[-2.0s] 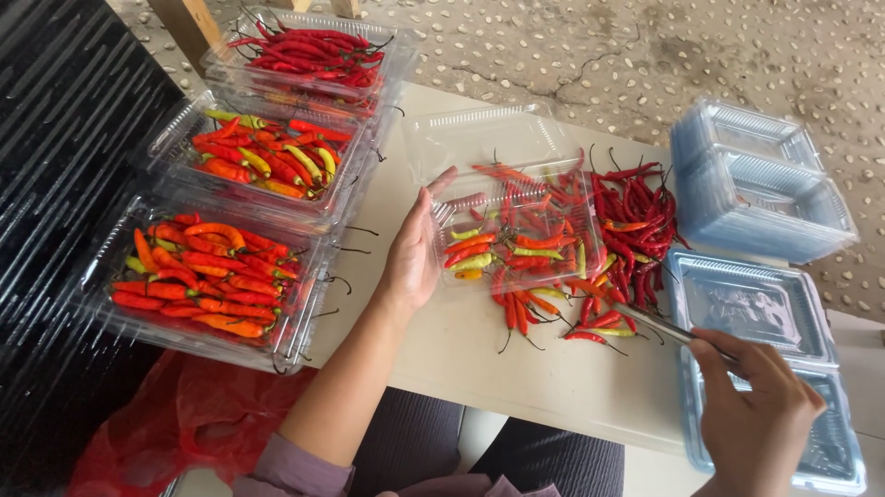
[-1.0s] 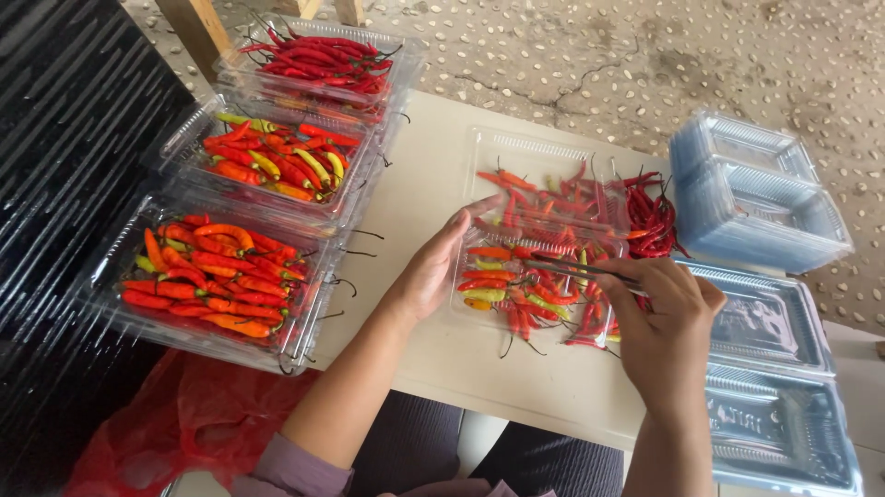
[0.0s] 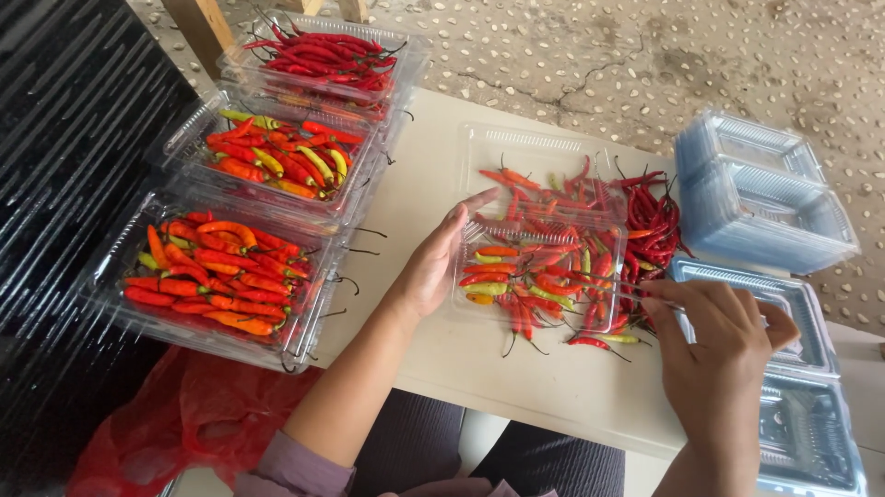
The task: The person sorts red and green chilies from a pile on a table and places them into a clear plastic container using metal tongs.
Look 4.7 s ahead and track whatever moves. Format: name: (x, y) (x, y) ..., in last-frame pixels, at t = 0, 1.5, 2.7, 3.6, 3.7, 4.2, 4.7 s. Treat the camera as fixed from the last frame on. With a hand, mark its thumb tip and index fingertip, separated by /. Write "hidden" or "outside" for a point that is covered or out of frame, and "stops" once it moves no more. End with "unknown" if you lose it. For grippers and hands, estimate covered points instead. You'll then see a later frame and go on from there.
clear plastic clamshell container: (539, 232) (515, 212) (540, 232) (515, 215) (514, 215) (515, 216) (524, 220)
metal tongs: (647, 293) (633, 339) (597, 258) (649, 333) (642, 333) (650, 337) (633, 305)
orange chili: (498, 251) (480, 232) (497, 256) (480, 234) (479, 236) (480, 235) (487, 245)
red chili: hidden (562, 307) (495, 244) (475, 223) (474, 224) (475, 224) (483, 232)
pale green chili: hidden hidden hidden (562, 318) (562, 318) (564, 315) (541, 278)
left hand: (464, 206)/(500, 192) (435, 195)/(466, 176) (466, 210)/(502, 197) (438, 192)/(469, 175) (436, 194)/(467, 176) (436, 194)/(469, 177) (451, 199)/(484, 183)
right hand: (653, 294)/(644, 290) (634, 335)/(629, 334) (594, 265)/(581, 261) (650, 341)/(644, 330) (641, 340)/(633, 331) (655, 338)/(643, 335) (634, 313)/(636, 303)

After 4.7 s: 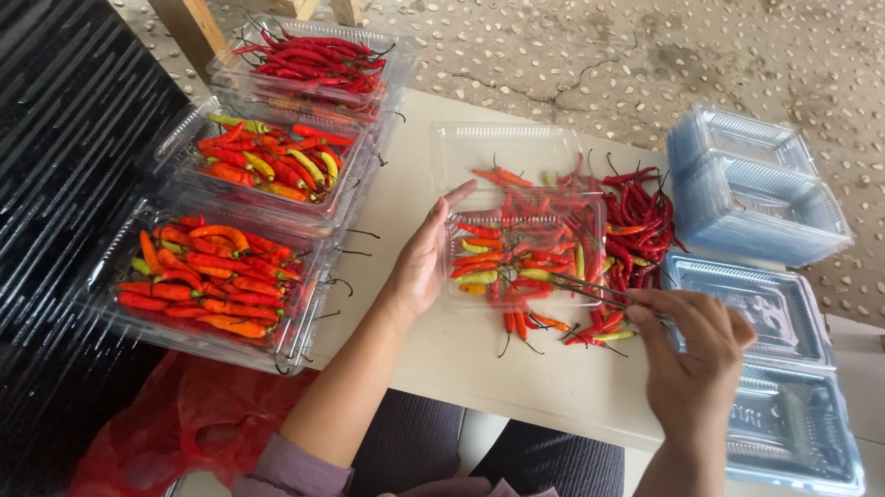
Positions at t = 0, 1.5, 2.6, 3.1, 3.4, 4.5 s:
metal tongs: (629, 300) (723, 324) (659, 341) (627, 304) (607, 294) (614, 340)
pale green chili: (536, 275) (513, 267) (514, 258) (524, 276) (525, 277) (518, 261)
slim orange chili: (549, 322) (549, 322) (572, 316) (533, 276) (506, 290) (506, 277)
left hand: (445, 198)/(479, 182) (431, 198)/(463, 180) (422, 193)/(455, 174) (440, 203)/(473, 185) (439, 203)/(476, 186) (427, 195)/(461, 178)
right hand: (630, 308)/(632, 298) (711, 317)/(712, 314) (649, 343)/(642, 335) (632, 311)/(630, 304) (606, 299)/(590, 296) (616, 353)/(621, 337)

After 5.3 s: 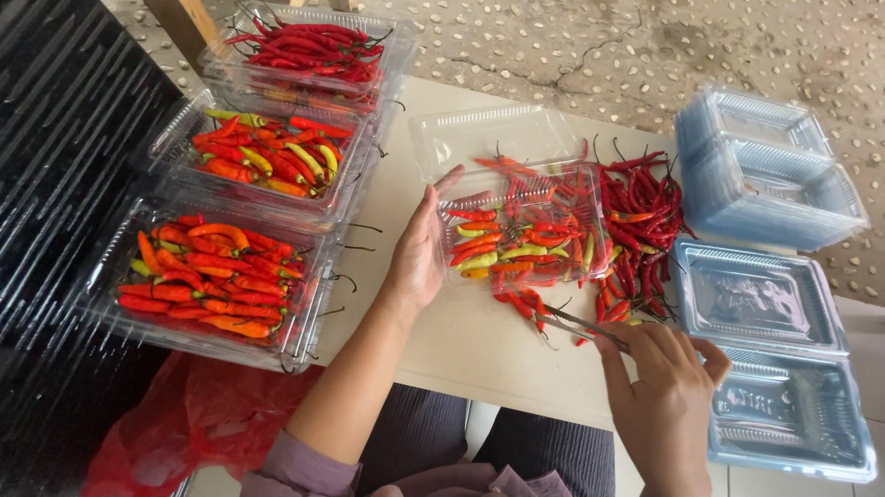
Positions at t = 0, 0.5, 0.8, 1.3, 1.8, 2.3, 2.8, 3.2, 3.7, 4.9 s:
clear plastic clamshell container: (512, 202) (508, 202) (513, 204) (538, 221) (509, 196) (509, 180) (509, 177) (526, 167) (538, 150) (530, 143)
metal tongs: (608, 335) (603, 338) (663, 325) (575, 251) (642, 272) (614, 286) (635, 292) (573, 252) (615, 278) (708, 271)
orange chili: (478, 225) (476, 225) (479, 229) (494, 238) (474, 223) (472, 215) (469, 211) (476, 196) (483, 174) (485, 173)
red chili: (473, 214) (471, 214) (474, 218) (497, 228) (469, 214) (464, 206) (459, 203) (468, 189) (471, 166) (474, 166)
pale green chili: (524, 251) (522, 250) (526, 256) (531, 288) (522, 246) (520, 233) (520, 224) (530, 210) (539, 188) (539, 191)
slim orange chili: (512, 266) (509, 265) (512, 272) (515, 300) (512, 262) (510, 249) (508, 241) (518, 229) (526, 208) (526, 210)
small red-orange chili: (531, 300) (527, 296) (580, 292) (496, 224) (468, 205) (459, 199) (455, 196) (464, 179) (468, 157) (471, 159)
left hand: (432, 185)/(466, 167) (428, 185)/(461, 167) (435, 186)/(469, 166) (462, 202)/(501, 186) (425, 185)/(457, 163) (415, 182)/(447, 159) (405, 178)/(444, 160) (412, 160)/(453, 145) (416, 136)/(457, 124) (424, 137)/(461, 126)
right hand: (601, 338)/(605, 336) (597, 338)/(598, 336) (671, 334)/(676, 322) (566, 249)/(564, 251) (647, 278)/(654, 264) (600, 291)/(600, 270) (640, 296)/(647, 277) (542, 254)/(554, 246) (627, 284)/(630, 274) (711, 285)/(717, 270)

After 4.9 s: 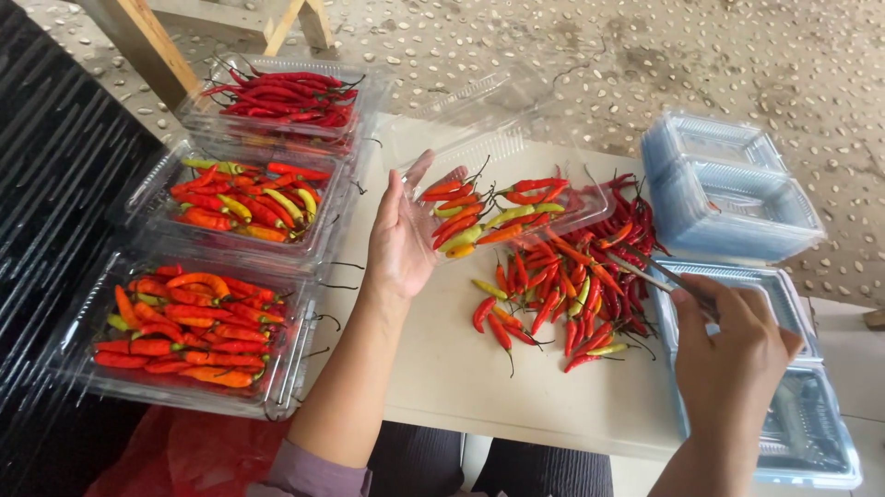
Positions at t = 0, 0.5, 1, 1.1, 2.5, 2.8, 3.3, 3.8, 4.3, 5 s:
clear plastic clamshell container: (498, 171) (495, 182) (492, 185) (495, 185) (493, 182) (493, 183) (487, 180) (511, 208) (509, 206) (491, 187)
metal tongs: (675, 283) (635, 294) (631, 267) (635, 269) (569, 330) (525, 308) (525, 300) (630, 253) (641, 263) (607, 323)
orange chili: (458, 202) (459, 209) (457, 212) (459, 212) (457, 208) (458, 209) (455, 207) (474, 228) (472, 226) (458, 211)
red chili: (447, 195) (448, 202) (448, 205) (449, 205) (449, 201) (450, 202) (446, 200) (469, 218) (467, 217) (451, 203)
pale green chili: (510, 215) (510, 225) (508, 226) (508, 227) (506, 226) (508, 226) (504, 224) (517, 257) (513, 254) (502, 231)
slim orange chili: (501, 233) (498, 243) (497, 244) (497, 245) (496, 242) (497, 243) (493, 241) (502, 272) (500, 270) (493, 248)
small red-orange chili: (444, 188) (446, 196) (445, 198) (446, 198) (445, 194) (446, 195) (441, 192) (466, 210) (464, 209) (447, 197)
curved red chili: (481, 313) (481, 313) (481, 313) (481, 313) (481, 313) (481, 313) (471, 302) (543, 219) (538, 224) (524, 200)
left hand: (396, 171)/(432, 157) (399, 178)/(434, 163) (401, 180)/(434, 164) (402, 179)/(435, 164) (402, 177)/(433, 164) (405, 177)/(435, 163) (401, 176)/(430, 157) (433, 184)/(465, 172) (430, 183)/(462, 169) (410, 177)/(439, 161)
right hand: (679, 297)/(683, 282) (639, 305)/(637, 294) (633, 269)/(630, 265) (641, 270)/(638, 264) (563, 333)/(556, 312) (523, 317)/(523, 305) (531, 309)/(526, 298) (633, 253)/(634, 243) (641, 268)/(643, 258) (612, 330)/(608, 318)

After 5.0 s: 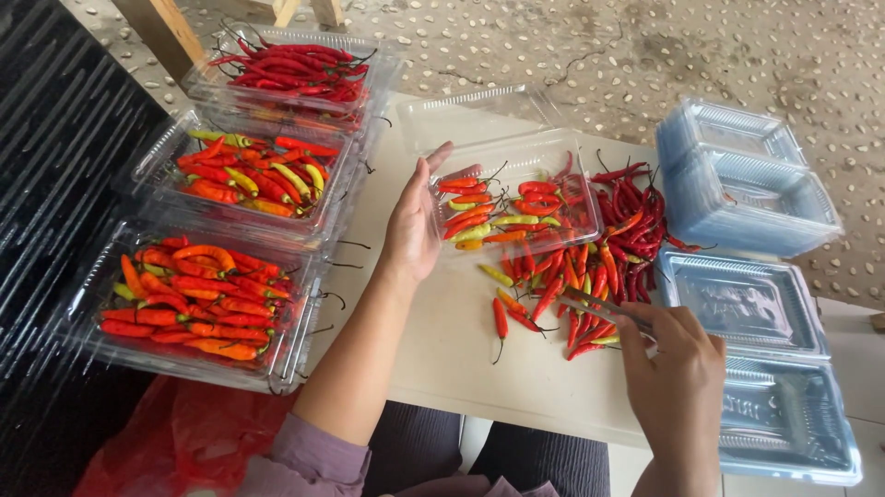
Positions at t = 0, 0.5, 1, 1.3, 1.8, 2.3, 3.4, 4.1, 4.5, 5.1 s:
clear plastic clamshell container: (505, 174) (505, 175) (505, 175) (503, 174) (539, 219) (537, 215) (504, 175) (544, 226) (544, 222) (511, 182)
metal tongs: (618, 316) (619, 308) (614, 301) (702, 315) (642, 261) (663, 268) (661, 312) (636, 273) (648, 280) (653, 313)
orange chili: (470, 197) (471, 199) (471, 199) (467, 198) (492, 230) (491, 227) (469, 201) (496, 238) (494, 235) (472, 204)
red chili: (463, 189) (464, 191) (463, 190) (460, 189) (491, 219) (488, 217) (464, 191) (494, 227) (493, 224) (467, 194)
pale green chili: (514, 220) (517, 222) (516, 221) (513, 220) (528, 272) (526, 267) (514, 225) (528, 281) (528, 278) (515, 231)
slim orange chili: (505, 236) (506, 237) (506, 238) (502, 236) (510, 283) (509, 278) (503, 240) (510, 291) (510, 288) (505, 246)
small red-orange chili: (459, 182) (460, 184) (459, 184) (456, 182) (491, 211) (486, 209) (459, 184) (495, 218) (493, 215) (464, 188)
long red chili: hidden hidden (568, 268) (634, 262) (555, 222) (545, 225) (522, 182) hidden hidden hidden
plump orange chili: hidden hidden hidden hidden hidden hidden (591, 272) (556, 231) (558, 231) (529, 179)
left hand: (423, 160)/(452, 145) (422, 162)/(452, 145) (422, 162)/(451, 145) (420, 160)/(449, 144) (465, 180)/(505, 169) (459, 177)/(498, 166) (423, 160)/(453, 143) (471, 186)/(509, 175) (468, 183)/(506, 175) (428, 160)/(459, 146)
right hand: (623, 323)/(619, 311) (618, 309)/(618, 300) (627, 305)/(622, 298) (722, 321)/(726, 310) (656, 268)/(649, 258) (662, 272)/(663, 259) (668, 312)/(669, 303) (641, 275)/(635, 270) (650, 280)/(649, 272) (657, 316)/(654, 310)

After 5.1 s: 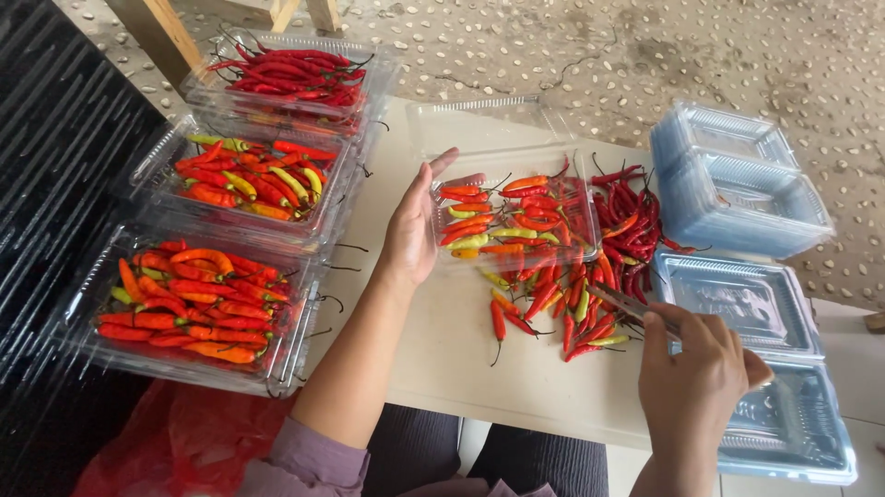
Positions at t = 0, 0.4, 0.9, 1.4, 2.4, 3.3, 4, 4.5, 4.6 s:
clear plastic clamshell container: (509, 185) (506, 184) (509, 186) (509, 186) (531, 214) (511, 194) (516, 199) (543, 221) (543, 221)
metal tongs: (650, 315) (646, 334) (637, 331) (684, 322) (624, 308) (573, 323) (621, 312) (579, 295) (578, 295)
orange chili: (470, 207) (469, 206) (471, 207) (471, 207) (489, 230) (477, 214) (482, 218) (498, 239) (497, 240)
red chili: (465, 197) (464, 197) (465, 197) (465, 199) (486, 219) (472, 205) (476, 209) (496, 228) (495, 229)
pale green chili: (513, 233) (513, 232) (515, 233) (514, 234) (524, 265) (518, 241) (521, 248) (529, 278) (530, 279)
slim orange chili: (503, 248) (502, 247) (504, 248) (503, 249) (509, 278) (506, 256) (508, 263) (515, 291) (515, 291)
small red-orange chili: (462, 191) (461, 190) (462, 190) (463, 191) (485, 211) (469, 196) (474, 201) (497, 220) (496, 220)
plump orange chili: (527, 182) (525, 182) (527, 182) (525, 183) (547, 217) (531, 192) (534, 200) (556, 235) (556, 235)
pale green chili: (582, 298) (582, 298) (575, 290) (621, 267) (543, 257) (534, 231) (537, 239) (547, 272) (548, 273)
yellow-orange chili: (505, 302) (505, 302) (505, 302) (505, 302) (505, 302) (505, 302) (542, 276) (490, 273) (489, 273)
left hand: (426, 164)/(457, 150) (426, 162)/(456, 150) (427, 162)/(457, 151) (426, 163)/(457, 150) (457, 180)/(492, 168) (436, 169)/(465, 157) (444, 173)/(474, 160) (473, 190)/(506, 181) (473, 190)/(507, 181)
right hand: (654, 318)/(651, 312) (648, 332)/(643, 333) (635, 329)/(632, 330) (686, 323)/(690, 312) (623, 299)/(620, 296) (560, 326)/(560, 325) (638, 317)/(633, 307) (587, 297)/(574, 292) (586, 296)/(571, 296)

